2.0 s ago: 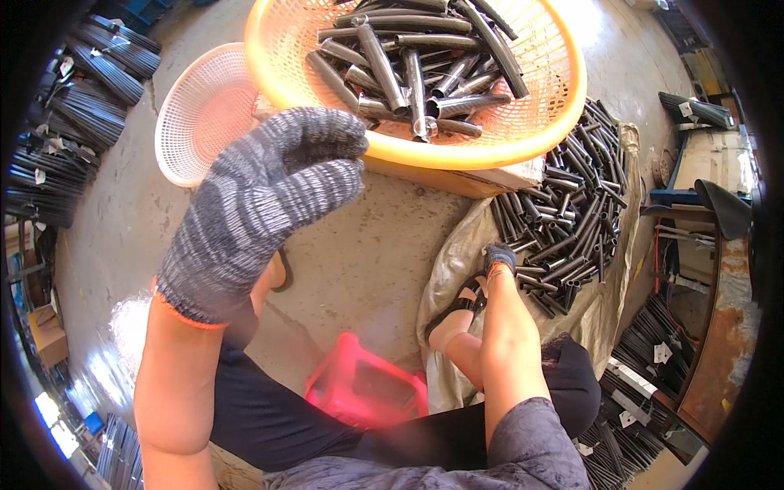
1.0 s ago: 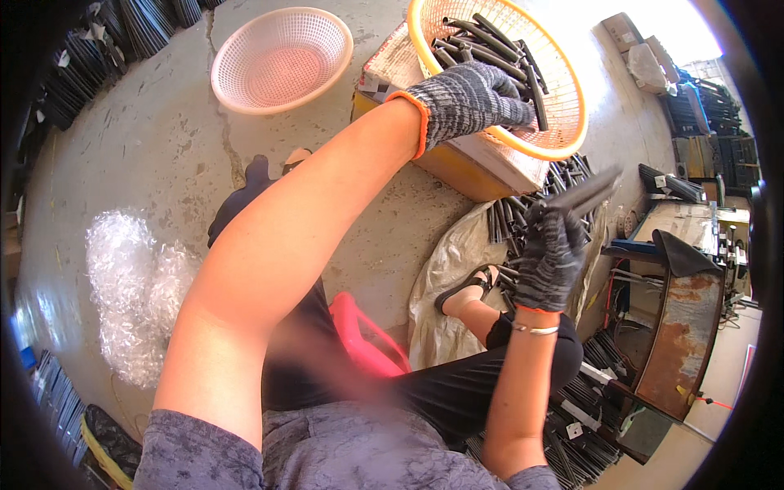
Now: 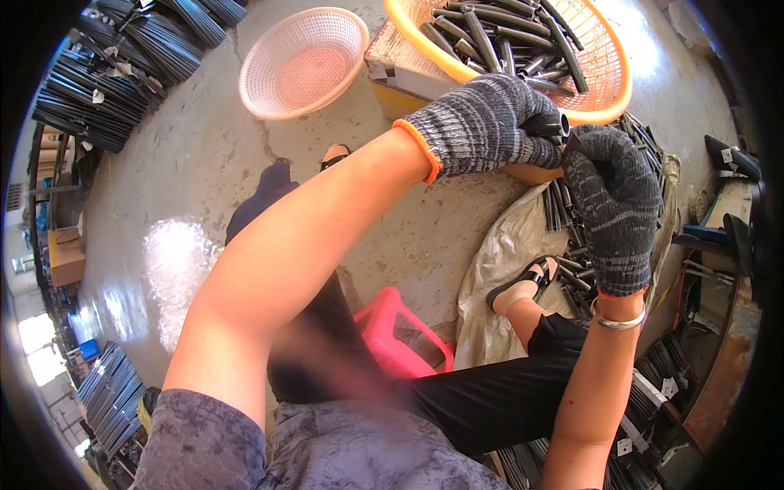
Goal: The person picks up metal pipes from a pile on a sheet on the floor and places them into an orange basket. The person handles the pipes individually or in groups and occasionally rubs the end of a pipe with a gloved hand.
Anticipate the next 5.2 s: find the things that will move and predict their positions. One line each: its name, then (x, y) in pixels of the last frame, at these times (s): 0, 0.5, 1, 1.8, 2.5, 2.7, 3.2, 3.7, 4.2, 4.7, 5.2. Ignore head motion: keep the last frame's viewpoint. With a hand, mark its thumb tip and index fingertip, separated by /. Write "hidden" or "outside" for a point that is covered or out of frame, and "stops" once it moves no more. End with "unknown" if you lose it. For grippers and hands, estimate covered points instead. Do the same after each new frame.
first bunch of dark metal pipes: (543, 127) (512, 142) (509, 137) (497, 152) (499, 150) (491, 165) (489, 157) (507, 137) (487, 153) (520, 135) (527, 140)
small flat metal blade: hidden hidden hidden hidden hidden hidden (630, 130) (612, 133) (592, 136) (569, 141) hidden
left hand: (551, 162)/(552, 142) (529, 169)/(536, 148) (545, 153)/(552, 138) (537, 152)/(546, 141) (526, 182)/(540, 153) (525, 189)/(537, 167) (513, 180)/(527, 165) (517, 170)/(525, 133) (537, 161)/(543, 146) (530, 175)/(537, 139) (536, 165)/(543, 124)
right hand: (579, 159)/(578, 145) (573, 161)/(572, 145) (572, 159)/(572, 142) (565, 162)/(567, 147) (565, 151)/(570, 143) (571, 147)/(575, 139) (631, 140)/(637, 133) (539, 167)/(548, 152) (568, 159)/(572, 140) (567, 154)/(569, 134) (570, 152)/(574, 140)

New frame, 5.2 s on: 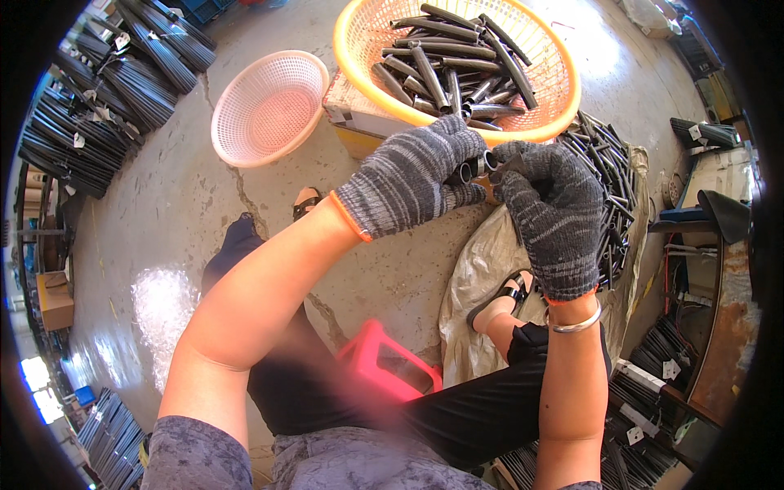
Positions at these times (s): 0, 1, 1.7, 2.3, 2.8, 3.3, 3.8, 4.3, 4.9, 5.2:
first bunch of dark metal pipes: (469, 169) (469, 188) (469, 185) (442, 186) (414, 184) (463, 134) (569, 94) (519, 96) hidden hidden
small flat metal blade: hidden hidden (504, 166) (614, 144) (407, 263) (446, 191) (579, 128) (604, 130) (614, 166) (585, 224)
left hand: (481, 191)/(483, 152) (473, 184)/(476, 164) (472, 213)/(491, 194) (444, 208)/(471, 185) (440, 119)/(447, 105) (428, 98)/(421, 97) (435, 115)/(428, 103) (443, 125)/(436, 110) stops
right hand: (509, 175)/(511, 162) (504, 177)/(504, 170) (519, 166)/(525, 158) (625, 155)/(618, 135) (414, 262)/(416, 250) (458, 193)/(457, 188) (575, 142)/(571, 133) (614, 141)/(607, 118) (623, 174)/(623, 168) (586, 224)/(589, 223)

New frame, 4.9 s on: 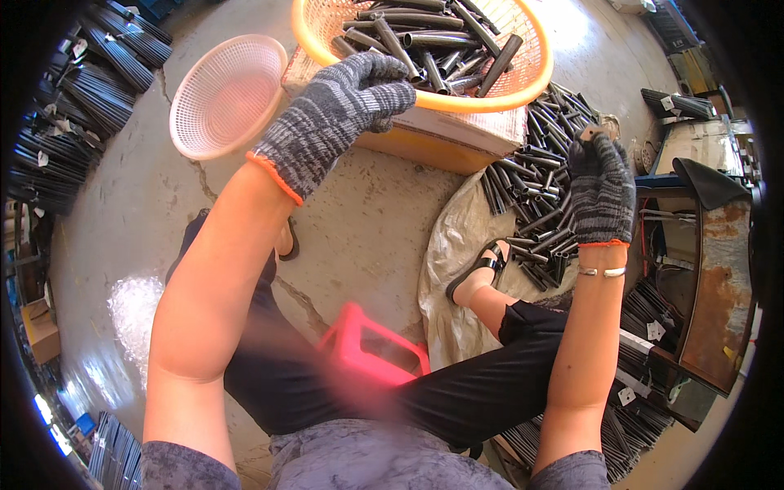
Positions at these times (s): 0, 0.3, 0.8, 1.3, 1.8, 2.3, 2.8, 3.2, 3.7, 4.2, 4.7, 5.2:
second bunch of dark metal pipes: hidden hidden hidden hidden hidden hidden hidden (526, 214) (443, 101) (459, 174) (455, 130) (450, 145)
small flat metal blade: (593, 132) (561, 191) (538, 251) (527, 236) (514, 220) (531, 203) (529, 208) (524, 196) hidden hidden hidden (506, 146)
left hand: (407, 94)/(404, 77) (414, 94)/(410, 76) (413, 117)/(415, 91) (413, 140)/(411, 113) (413, 144)/(413, 114) (409, 151)/(407, 121) (402, 154)/(410, 123) (422, 142)/(428, 116) (452, 83)/(463, 85) (433, 173)/(460, 149) (477, 166)/(483, 142) (467, 178)/(471, 160)
right hand: (602, 140)/(602, 134) (562, 191)/(565, 190) (534, 244)/(537, 251) (537, 223)/(540, 226) (512, 215)/(514, 214) (528, 197)/(526, 197) (522, 200)/(518, 200) (524, 197)/(526, 196) (436, 225)/(439, 203) (470, 232)/(468, 214) (522, 159)/(525, 140) (510, 156)/(510, 133)

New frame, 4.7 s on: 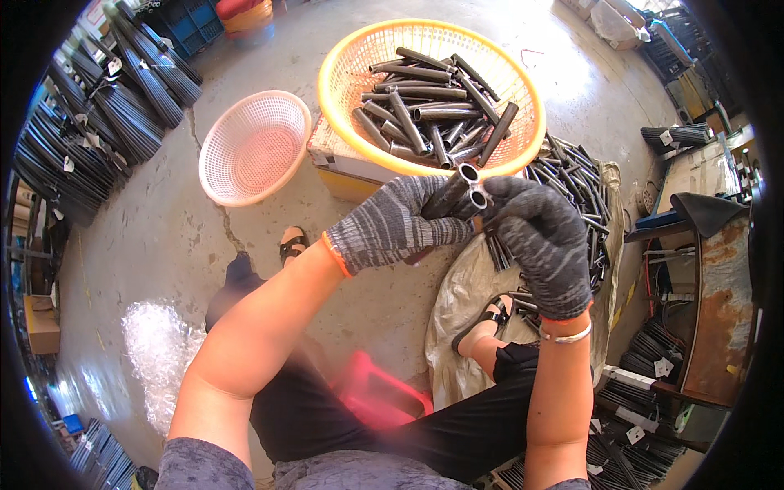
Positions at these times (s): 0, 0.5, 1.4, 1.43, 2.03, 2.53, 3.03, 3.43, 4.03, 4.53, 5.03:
second bunch of dark metal pipes: (451, 203) (447, 216) (438, 239) (438, 240) (426, 240) (440, 207) (446, 204) (442, 208) (446, 213) (447, 232) (432, 245)
small flat metal blade: hidden (491, 216) hidden hidden hidden hidden hidden (475, 213) (475, 210) (492, 206) (563, 183)
left hand: (468, 234)/(475, 212) (459, 243)/(465, 228) (450, 257)/(460, 243) (451, 258)/(461, 244) (442, 268)/(460, 248) (446, 236)/(440, 187) (461, 238)/(435, 188) (450, 225)/(440, 202) (460, 234)/(451, 208) (450, 263)/(460, 236) (446, 260)/(452, 243)
right hand: (504, 226)/(506, 210) (495, 224)/(493, 206) (487, 223)/(490, 213) (488, 223)/(490, 212) (538, 192)/(543, 182) (482, 222)/(488, 207) (485, 216)/(491, 209) (486, 213)/(492, 216) (481, 210)/(485, 208) (504, 201)/(509, 200) (579, 188)/(580, 185)

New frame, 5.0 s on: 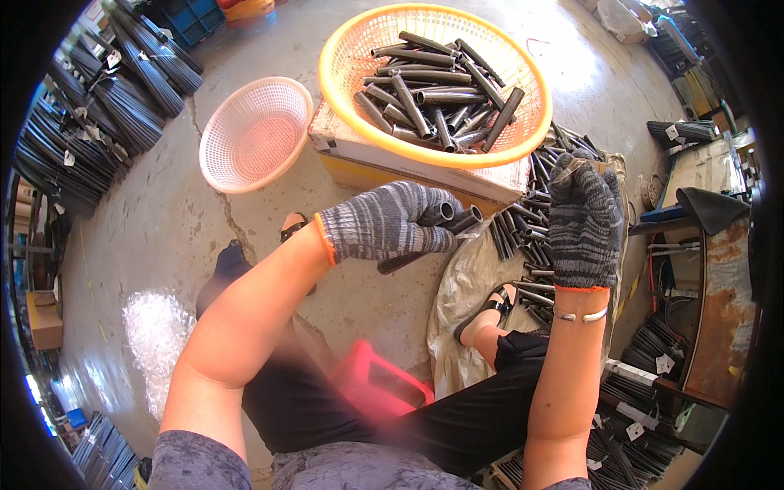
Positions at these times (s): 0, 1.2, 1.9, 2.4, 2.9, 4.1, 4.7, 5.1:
second bunch of dark metal pipes: (435, 230) (394, 213) (403, 217) (398, 230) (384, 194) (445, 232) (469, 314) (407, 252)
small flat metal blade: (571, 168) hidden hidden (547, 166) (502, 190) hidden hidden (560, 156)
strip of clear plastic film: (467, 233) (431, 210) (462, 201) (486, 194) (494, 208) hidden hidden hidden
left hand: (449, 245)/(456, 229) (416, 223)/(428, 204) (427, 224)/(436, 202) (419, 244)/(438, 221) (422, 169)/(431, 159) (450, 264)/(456, 247) (460, 346)/(463, 335) (450, 205)/(449, 203)
right hand: (587, 174)/(587, 171) (636, 190)/(642, 187) (443, 219)/(446, 214) (549, 176)/(547, 169) (509, 203)/(511, 195) (469, 208)/(468, 206) (556, 164)/(555, 163) (557, 163)/(560, 158)

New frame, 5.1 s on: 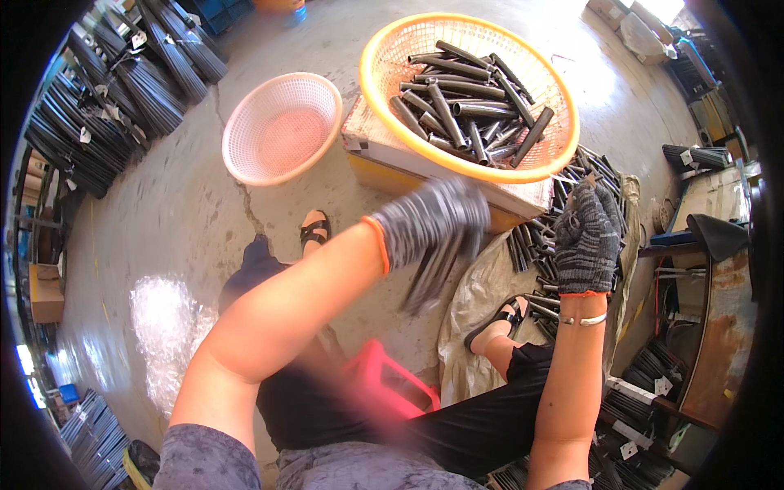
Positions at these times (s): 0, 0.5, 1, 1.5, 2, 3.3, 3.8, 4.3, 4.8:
second bunch of dark metal pipes: (441, 260) (468, 90) stops
small flat metal blade: (588, 181) (556, 196) (518, 213) (530, 203) (514, 216) (562, 193) (552, 196) (563, 191) (574, 192)
strip of clear plastic film: hidden hidden (504, 223) (509, 214) (484, 206) (503, 213) (490, 214) (472, 240) hidden
left hand: (487, 219)/(485, 216) (460, 142)/(465, 135) (499, 238)/(520, 183) (496, 217)/(500, 206) (463, 198)/(488, 159) (413, 201)/(414, 188) (473, 237)/(486, 197) (462, 216)/(460, 207) (407, 181)/(411, 165)
right hand: (585, 187)/(587, 182) (567, 205)/(565, 201) (527, 219)/(518, 210) (549, 209)/(541, 199) (525, 219)/(518, 211) (572, 199)/(569, 193) (558, 197)/(541, 183) (573, 199)/(558, 180) (583, 200)/(572, 192)

